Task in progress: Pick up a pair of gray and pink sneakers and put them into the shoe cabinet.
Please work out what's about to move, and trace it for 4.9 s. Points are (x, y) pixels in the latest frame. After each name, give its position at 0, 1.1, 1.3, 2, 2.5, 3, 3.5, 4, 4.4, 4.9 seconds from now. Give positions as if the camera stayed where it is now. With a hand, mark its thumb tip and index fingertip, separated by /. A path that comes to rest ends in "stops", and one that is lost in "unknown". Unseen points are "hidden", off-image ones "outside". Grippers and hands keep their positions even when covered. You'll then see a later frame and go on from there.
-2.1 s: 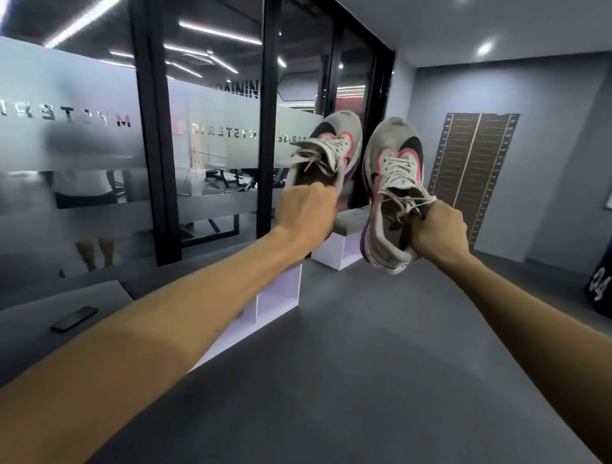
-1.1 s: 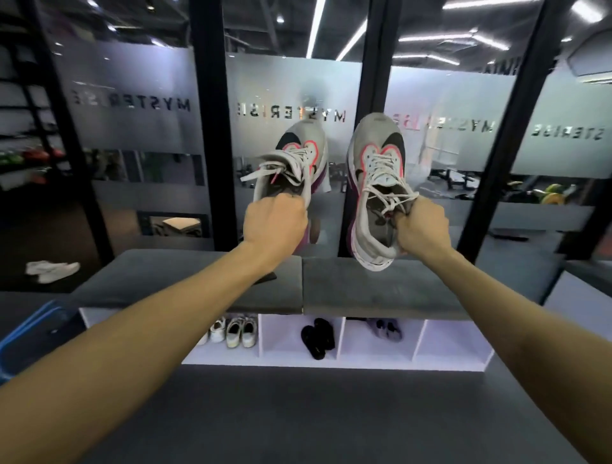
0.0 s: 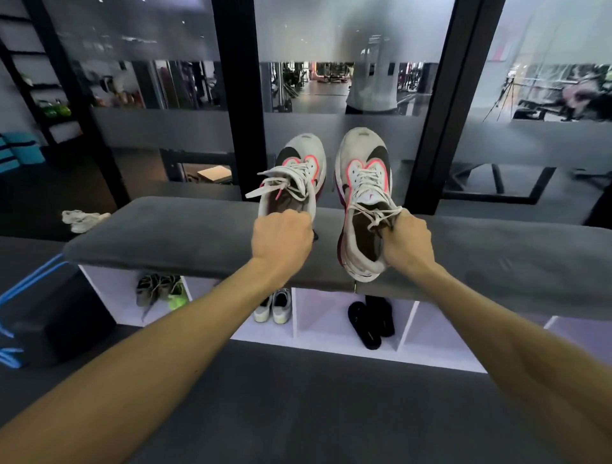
gray and pink sneaker: (292, 187) (306, 351) (312, 345) (314, 318) (313, 310) (313, 301) (313, 304) stops
gray and pink sneaker: (365, 201) (344, 362) (344, 356) (338, 328) (334, 317) (333, 308) stops
left hand: (304, 224)/(299, 227) (309, 372)/(308, 370) (314, 366)/(314, 363) (317, 333)/(318, 333) (317, 319)/(318, 319) (319, 309)/(319, 308) (326, 303)/(320, 296) (330, 314)/(325, 303) (333, 304)/(329, 287) (350, 211)/(345, 185)
right hand: (386, 230)/(389, 231) (354, 378)/(357, 381) (353, 370)/(356, 371) (345, 336)/(345, 338) (340, 326)/(341, 325) (341, 315)/(340, 308) (332, 300)/(337, 294) (335, 309)/(340, 297) (340, 296)/(348, 280) (361, 202)/(370, 178)

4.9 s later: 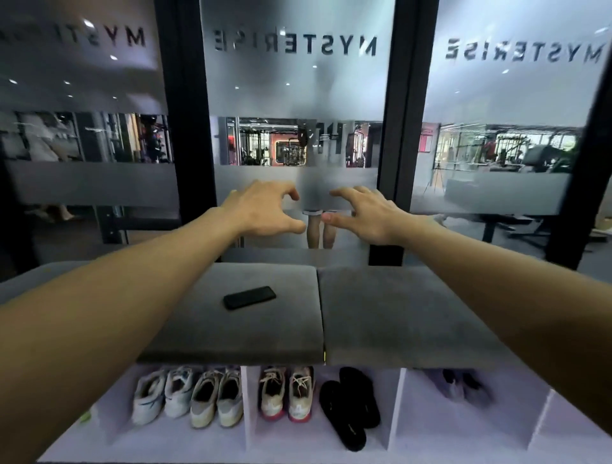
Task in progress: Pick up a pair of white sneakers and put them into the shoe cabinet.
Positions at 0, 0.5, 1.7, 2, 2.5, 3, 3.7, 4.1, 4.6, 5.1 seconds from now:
left hand: (308, 226)/(299, 197) outside unknown

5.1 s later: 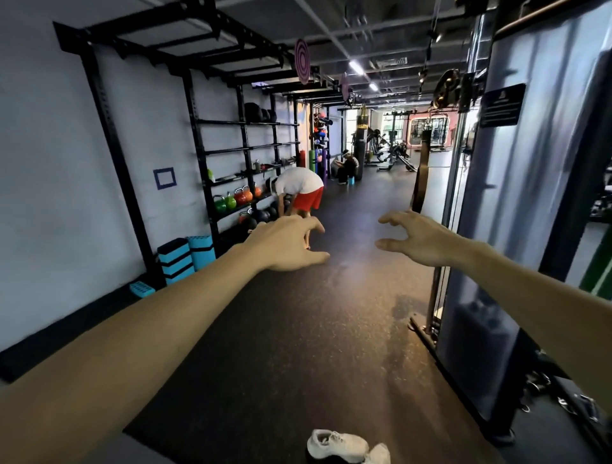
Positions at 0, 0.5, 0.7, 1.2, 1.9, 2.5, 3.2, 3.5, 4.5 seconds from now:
white sneaker: (337, 446) (337, 446) (337, 446) (337, 446) (337, 446) (338, 442) (339, 436) (344, 391) (341, 180)
white sneaker: (378, 455) (378, 455) (378, 455) (378, 455) (378, 455) outside outside (378, 425) (388, 187)
left hand: (333, 253)/(325, 229) (329, 221)/(329, 209) (334, 221)/(335, 209) (343, 278)/(347, 267) (335, 406)/(343, 392) (318, 449)/(325, 443) (331, 449)/(329, 448) (338, 408)/(338, 405) (339, 205)/(338, 205)
right hand: (375, 241)/(378, 218) (357, 218)/(364, 205) (355, 222)/(362, 211) (363, 276)/(370, 268) (359, 408)/(367, 401) outside outside (354, 434)/(357, 435) (362, 216)/(366, 215)

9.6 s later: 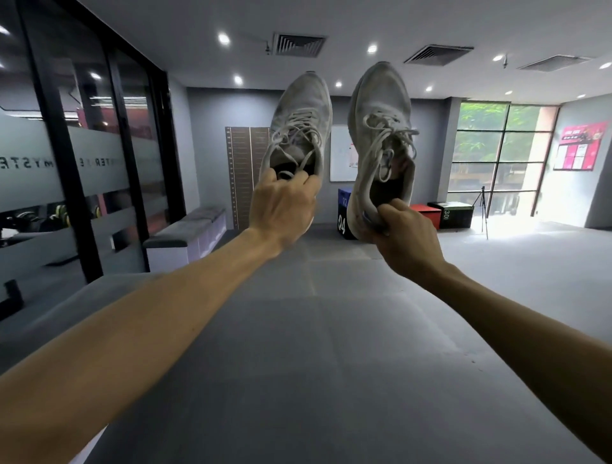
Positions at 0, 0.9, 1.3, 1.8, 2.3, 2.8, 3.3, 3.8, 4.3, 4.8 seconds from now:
white sneaker: (296, 142) (298, 157) (271, 165) (225, 172) (168, 186) (142, 236) (150, 306) (156, 342) (124, 366) (98, 383)
white sneaker: (381, 151) (330, 161) (298, 165) (247, 174) (182, 185) (150, 230) (157, 296) (164, 329) (140, 350) (115, 368)
left hand: (304, 194)/(304, 197) (302, 177)/(301, 179) (275, 181)/(276, 183) (230, 188)/(231, 189) (175, 200)/(176, 200) (151, 250)/(152, 251) (158, 315)/(160, 314) (167, 347)/(168, 348) (138, 369)/(137, 370) (111, 383)/(107, 383)
right hand: (363, 222)/(382, 229) (328, 191)/(332, 191) (298, 188)/(305, 188) (249, 195)/(254, 194) (190, 206)/(194, 205) (159, 251)/(162, 250) (166, 312)/(169, 310) (177, 341)/(182, 336) (154, 358)/(155, 355) (127, 375)/(127, 371)

